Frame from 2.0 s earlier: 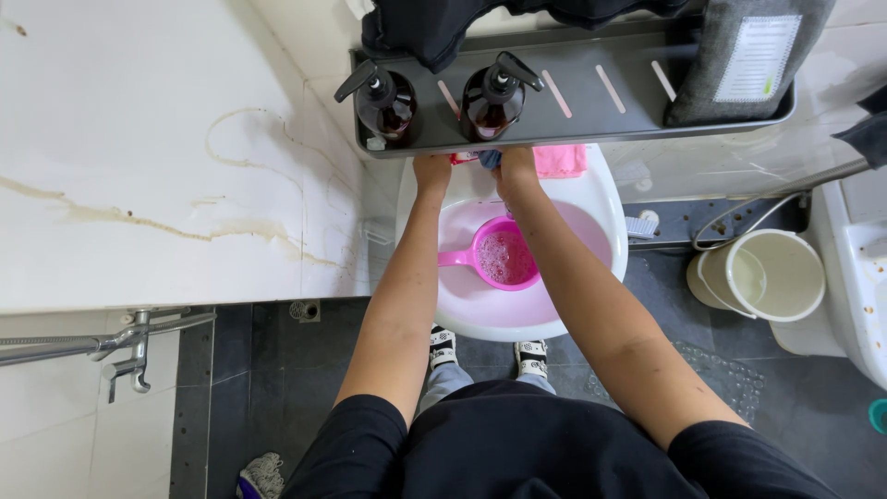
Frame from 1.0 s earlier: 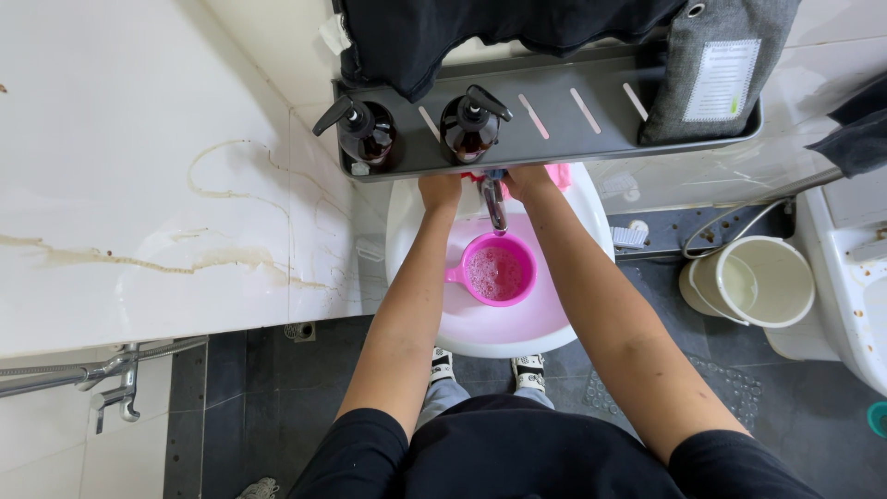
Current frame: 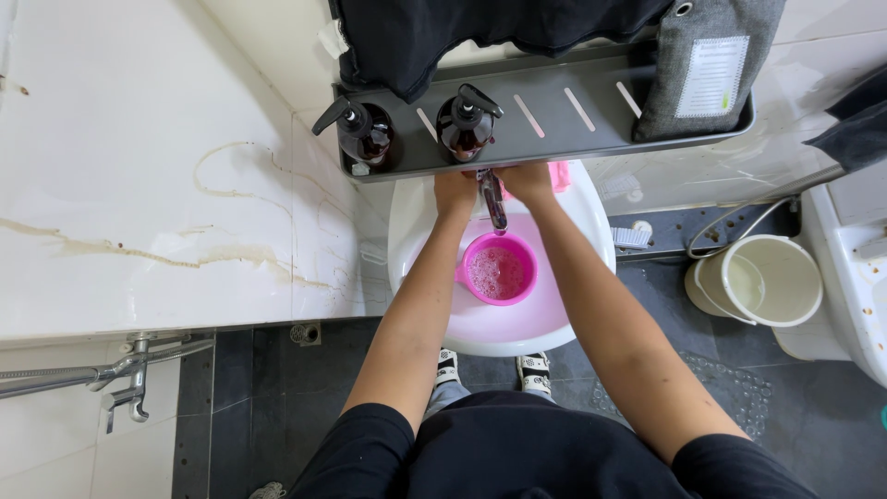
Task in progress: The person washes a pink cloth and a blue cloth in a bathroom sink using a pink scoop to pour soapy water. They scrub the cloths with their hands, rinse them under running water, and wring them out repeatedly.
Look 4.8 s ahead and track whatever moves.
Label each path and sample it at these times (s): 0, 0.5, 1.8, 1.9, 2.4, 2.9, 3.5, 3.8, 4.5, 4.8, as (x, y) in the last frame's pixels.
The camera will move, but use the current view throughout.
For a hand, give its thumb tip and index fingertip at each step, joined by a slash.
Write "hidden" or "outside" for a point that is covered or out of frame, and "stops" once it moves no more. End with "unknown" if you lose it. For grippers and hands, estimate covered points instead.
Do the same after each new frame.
blue striped cloth: (480, 187) (457, 208) (413, 247) (418, 245) (425, 246) (418, 262) (414, 201) (417, 186) (413, 201) (417, 196)
left hand: (469, 163)/(464, 161) (433, 194)/(450, 199) (384, 228)/(377, 225) (384, 228)/(376, 224) (430, 258)/(410, 226) (404, 234)/(411, 227) (432, 220)/(419, 191) (430, 216)/(421, 178) (430, 231)/(418, 194) (433, 229)/(420, 189)
right hand: (488, 169)/(492, 163) (463, 194)/(468, 196) (435, 220)/(435, 224) (437, 216)/(436, 221) (452, 208)/(444, 210) (433, 245)/(428, 232) (415, 208)/(420, 188) (398, 216)/(415, 182) (398, 231)/(415, 195) (395, 225)/(413, 191)

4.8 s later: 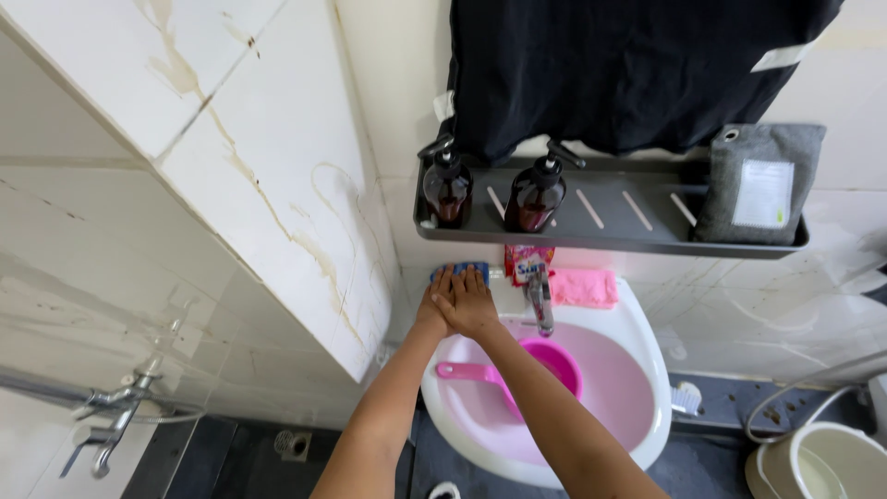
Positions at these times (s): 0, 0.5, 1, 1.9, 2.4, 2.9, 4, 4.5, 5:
blue striped cloth: (460, 274) (461, 279) (446, 308) (439, 330) (448, 299) (462, 269) (429, 375) (465, 418) (462, 411)
left hand: (469, 309)/(463, 269) (467, 314)/(461, 276) (461, 341)/(446, 301) (451, 346)/(425, 311) (459, 317)/(450, 287) (469, 300)/(464, 261) (485, 406)/(462, 367) (515, 450)/(506, 409) (474, 443)/(475, 404)
right hand: (435, 296)/(456, 270) (432, 299)/(452, 273) (420, 338)/(435, 307) (436, 386)/(453, 356) (421, 325)/(438, 291) (429, 283)/(445, 250) (434, 413)/(436, 369) (480, 437)/(489, 410) (439, 428)/(459, 397)

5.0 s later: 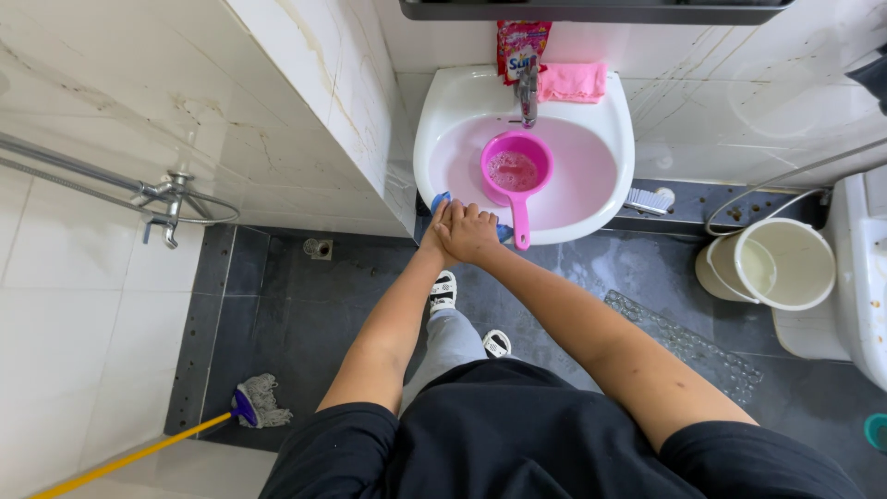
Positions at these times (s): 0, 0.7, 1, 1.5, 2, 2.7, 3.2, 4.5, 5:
blue striped cloth: (462, 218) (463, 220) (460, 218) (484, 207) (441, 200) (541, 228) (490, 229) (507, 234) (571, 219)
left hand: (471, 248)/(474, 215) (472, 245)/(471, 217) (483, 246)/(479, 223) (494, 241)/(493, 209) (468, 229)/(467, 218) (551, 240)/(551, 224) (488, 240)/(491, 226) (531, 253)/(523, 237) (586, 241)/(571, 225)
right hand: (439, 228)/(459, 204) (496, 211)/(509, 194) (495, 205)/(499, 193) (460, 178)/(470, 173) (466, 217)/(466, 205) (560, 244)/(555, 209) (489, 243)/(503, 221) (535, 252)/(543, 238) (589, 237)/(589, 218)

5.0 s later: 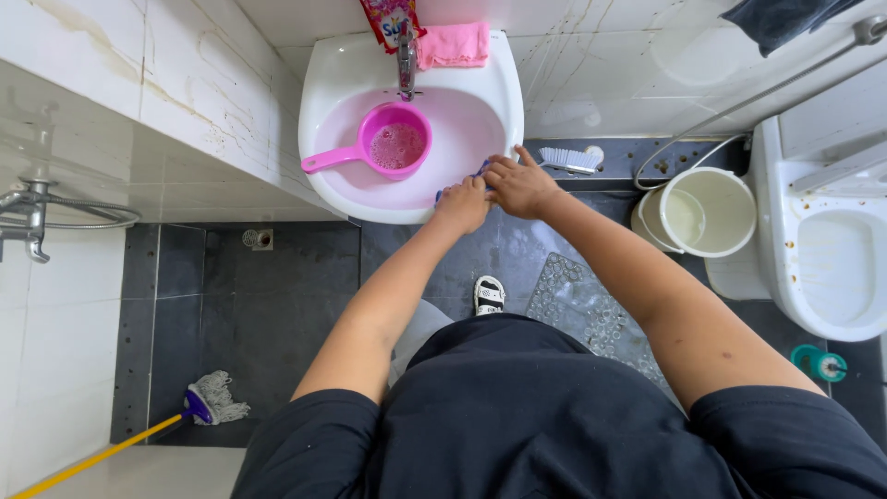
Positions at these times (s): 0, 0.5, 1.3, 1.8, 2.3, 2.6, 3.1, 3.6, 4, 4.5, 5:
blue striped cloth: (470, 182) (461, 192) (498, 130) (495, 147) (438, 198) (449, 201) (493, 155) (498, 117) (502, 114) (488, 85) (500, 101)
left hand: (490, 203)/(476, 189) (472, 211)/(468, 203) (530, 150)/(494, 130) (516, 180)/(493, 150) (443, 219)/(439, 210) (472, 224)/(458, 211) (520, 174)/(502, 163) (530, 154)/(493, 123) (522, 167)/(498, 120) (531, 120)/(496, 65) (522, 160)/(505, 100)
right hand: (486, 199)/(486, 178) (480, 212)/(479, 189) (524, 140)/(500, 127) (513, 170)/(502, 143) (450, 213)/(457, 202) (468, 221)/(469, 201) (517, 171)/(500, 148) (525, 155)/(509, 117) (517, 153)/(507, 116) (512, 111)/(501, 76) (509, 137)/(516, 98)

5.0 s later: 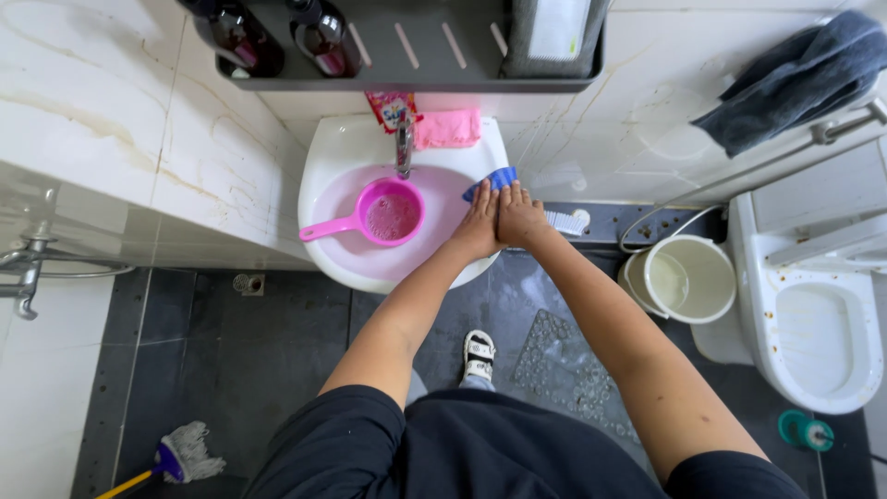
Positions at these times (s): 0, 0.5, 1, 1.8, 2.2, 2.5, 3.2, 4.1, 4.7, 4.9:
blue striped cloth: (491, 187) (447, 267) (347, 259) (422, 279) (474, 244) (460, 259) (472, 249) (439, 286) (458, 259) (470, 241)
left hand: (510, 241)/(495, 186) (439, 303)/(441, 290) (376, 314)/(365, 284) (396, 322)/(385, 295) (439, 315)/(426, 290) (440, 311)/(418, 290) (434, 309)/(416, 285) (437, 259)/(430, 258) (450, 255)/(435, 261) (450, 255)/(433, 270)
right hand: (497, 221)/(505, 185) (439, 284)/(453, 276) (372, 284)/(377, 279) (416, 287)/(410, 281) (455, 267)/(456, 249) (449, 280)/(436, 275) (457, 273)/(450, 265) (428, 278)/(430, 277) (431, 280)/(430, 280) (450, 281)/(448, 270)

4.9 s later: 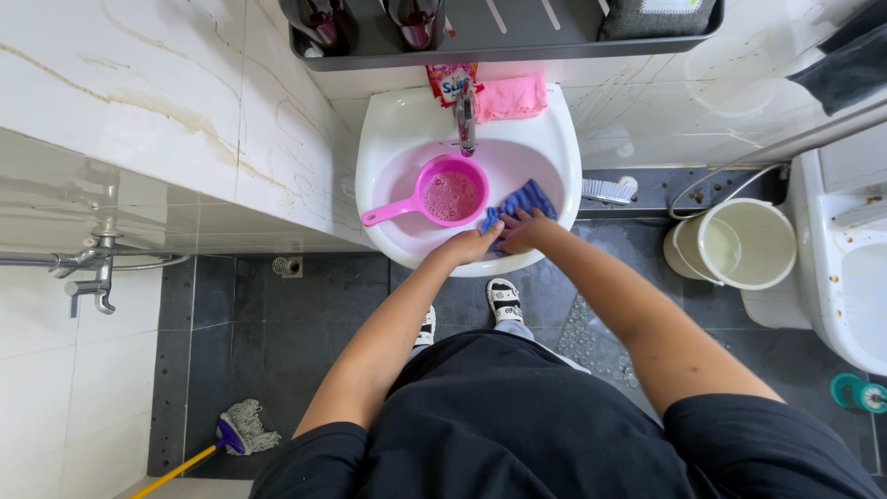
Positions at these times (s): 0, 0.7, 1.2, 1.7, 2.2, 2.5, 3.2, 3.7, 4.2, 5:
blue striped cloth: (518, 209) (513, 202) (510, 209) (513, 224) (476, 256) (519, 219) (512, 222) (481, 237) (474, 194) (503, 164)
pink plastic scoop: (449, 191) (449, 191) (449, 191) (449, 191) (455, 192) (455, 194) (439, 192) (429, 188) (426, 183) (458, 191)
left hand: (501, 225)/(479, 241) (499, 221)/(479, 238) (500, 226)/(484, 237) (503, 224)/(488, 238) (482, 218)/(471, 213) (470, 233)/(463, 220) (452, 225)/(452, 225) (445, 220)/(446, 217) (443, 219)/(441, 214) (467, 228)/(466, 227)
right hand: (500, 251)/(495, 240) (509, 246)/(501, 230) (481, 249)/(476, 235) (505, 242)/(507, 242) (493, 253)/(477, 255) (512, 235)/(502, 238) (507, 238)/(497, 238) (469, 264)/(453, 258) (449, 234)/(441, 223) (485, 203)/(474, 182)

